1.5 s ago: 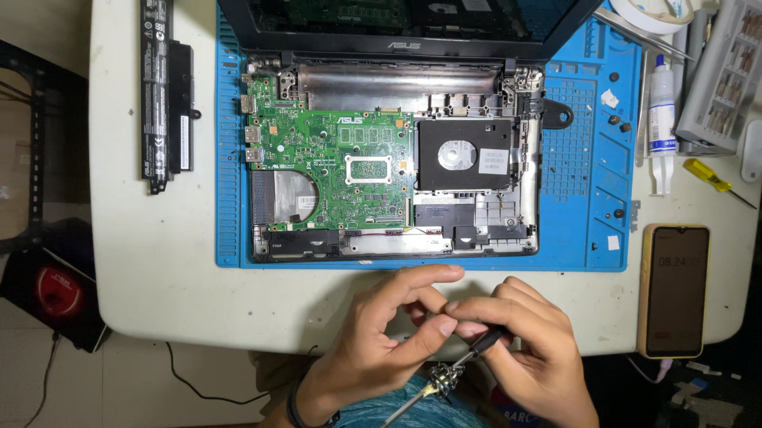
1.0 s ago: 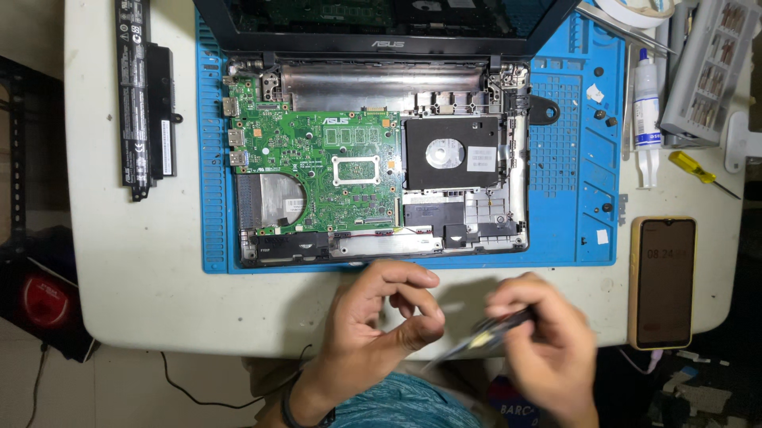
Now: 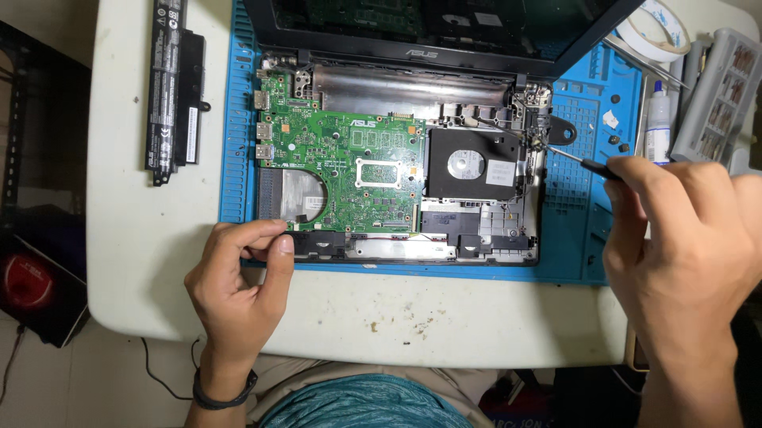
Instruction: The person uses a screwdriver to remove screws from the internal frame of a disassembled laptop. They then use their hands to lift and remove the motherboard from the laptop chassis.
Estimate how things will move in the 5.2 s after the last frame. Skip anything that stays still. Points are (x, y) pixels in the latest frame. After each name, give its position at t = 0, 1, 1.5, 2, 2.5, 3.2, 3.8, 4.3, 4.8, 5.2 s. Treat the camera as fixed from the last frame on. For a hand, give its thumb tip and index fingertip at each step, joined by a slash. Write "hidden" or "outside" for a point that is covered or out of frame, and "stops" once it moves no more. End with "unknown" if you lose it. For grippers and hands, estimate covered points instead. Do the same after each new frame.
black-handled screwdriver with magnet: (592, 166) (518, 108) (505, 100) (507, 100) (502, 101) (487, 107) (479, 111) (504, 100) (480, 105) (494, 103)
right hand: (624, 174)/(616, 168) (615, 96)/(584, 101) (539, 46)/(550, 59) (537, 71)/(583, 84) (521, 48)/(580, 68) (554, 51)/(560, 93) (589, 58)/(552, 90) (566, 57)/(553, 65) (512, 52)/(541, 86) (541, 26)/(570, 89)

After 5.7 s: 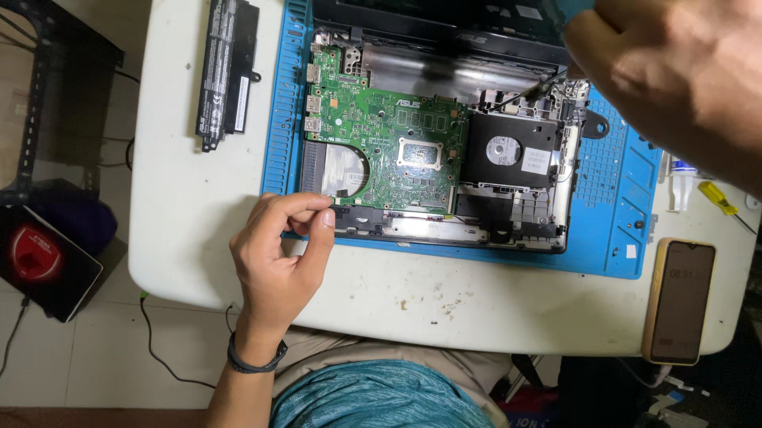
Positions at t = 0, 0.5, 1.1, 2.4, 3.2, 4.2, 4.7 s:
black-handled screwdriver with magnet: (554, 83) (548, 86) (538, 94) (554, 84) (565, 83) (575, 83) (609, 114)
right hand: (579, 16)/(628, 56) (597, 18)/(615, 70) (568, 64)/(582, 59) (586, 39)/(599, 0) (582, 37)/(622, 41) (581, 37)/(660, 47) (641, 104)/(666, 111)

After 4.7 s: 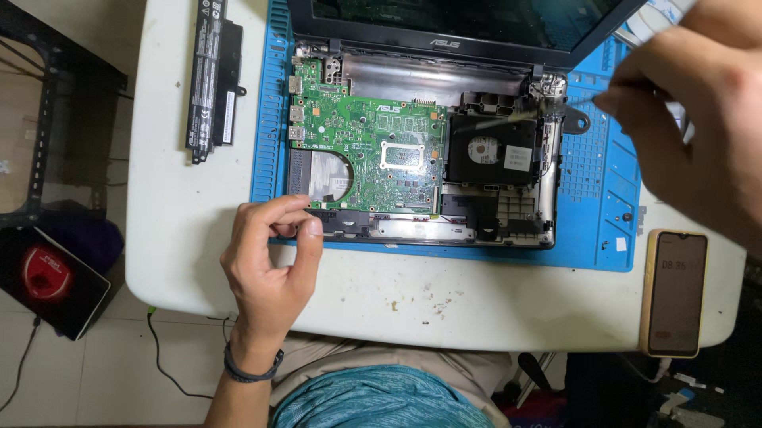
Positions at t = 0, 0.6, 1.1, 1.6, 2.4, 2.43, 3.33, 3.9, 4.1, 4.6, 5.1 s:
black-handled screwdriver with magnet: (566, 105) (533, 273) (488, 357) (650, 236) (485, 286) (486, 283) (499, 278) stops
left hand: (314, 223)/(307, 205) (410, 267)/(419, 264) (497, 302)/(491, 317) (467, 264)/(476, 240) (420, 274)/(431, 250) (423, 273)/(434, 240) (493, 224)/(451, 160) (492, 232)/(455, 162) (486, 225)/(456, 161) (468, 220)/(440, 153) (439, 197)/(356, 119)
right hand: (606, 95)/(630, 100) (560, 278)/(553, 279) (509, 308)/(501, 296) (629, 256)/(630, 246) (515, 295)/(519, 281) (516, 293)/(519, 277) (515, 208)/(530, 174) (536, 196)/(546, 175) (527, 199)/(536, 170) (517, 200)/(533, 173) (516, 202)/(533, 174)

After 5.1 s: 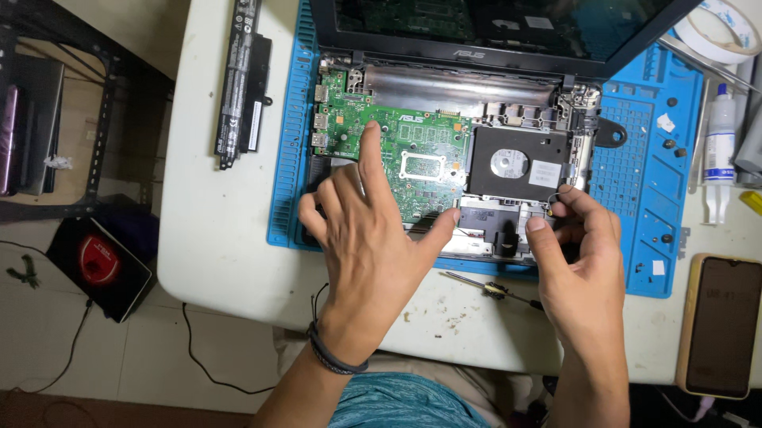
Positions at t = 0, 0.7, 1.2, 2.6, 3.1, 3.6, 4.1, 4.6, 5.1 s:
green ASUS motherboard: (393, 155) (392, 156) (395, 153) (393, 150) (394, 147) (395, 147) (395, 146) (392, 138) (390, 135)
left hand: (457, 210)/(373, 131) (458, 214)/(408, 139) (472, 212)/(411, 125) (456, 223)/(406, 148) (452, 217)/(405, 150) (458, 218)/(403, 145) (466, 215)/(401, 146) (453, 213)/(396, 160) (450, 211)/(392, 170)
right hand: (539, 219)/(561, 190) (540, 224)/(564, 190) (543, 221)/(566, 190) (566, 241)/(576, 199) (517, 223)/(540, 194) (486, 206)/(501, 121) (488, 198)/(488, 128) (483, 203)/(497, 111) (484, 206)/(513, 105)

